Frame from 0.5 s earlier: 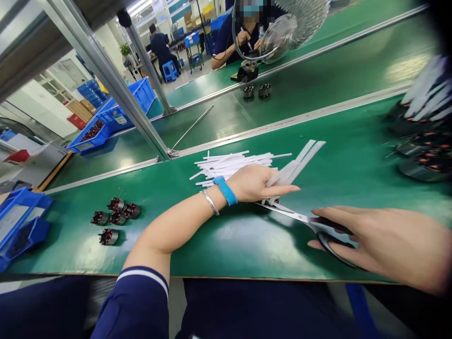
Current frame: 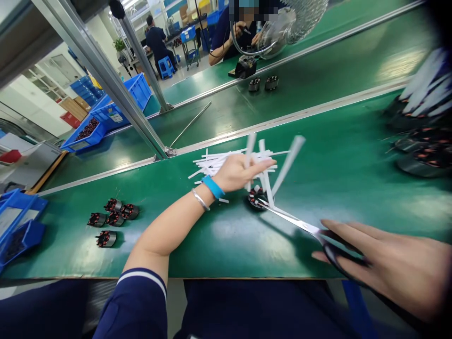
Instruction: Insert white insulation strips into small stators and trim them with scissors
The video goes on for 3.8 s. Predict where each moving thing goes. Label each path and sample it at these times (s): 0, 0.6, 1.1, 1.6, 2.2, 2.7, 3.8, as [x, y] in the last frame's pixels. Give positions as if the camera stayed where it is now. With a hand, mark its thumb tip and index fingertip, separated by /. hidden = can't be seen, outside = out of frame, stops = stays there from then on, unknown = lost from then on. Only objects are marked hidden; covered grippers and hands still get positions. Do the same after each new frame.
black-handled scissors: [313, 217] [316, 213] [300, 199] [295, 192] [284, 184] [330, 180] [433, 156]
small black stator with copper windings: [257, 199] [257, 199] [256, 190] [257, 195] [257, 195] [257, 195] [291, 124]
white insulation strip: [250, 151] [196, 140] hidden hidden hidden hidden hidden
white insulation strip: [266, 173] [266, 173] [269, 188] [270, 182] [263, 177] [243, 132] hidden
white insulation strip: [287, 165] [287, 165] [287, 165] [299, 146] [290, 142] [257, 117] hidden
left hand: [276, 163]/[251, 177] [210, 128]/[207, 154] [281, 205]/[263, 184] [270, 179]/[256, 184] [263, 165]/[253, 173] [229, 142]/[229, 143] [287, 133]/[277, 127]

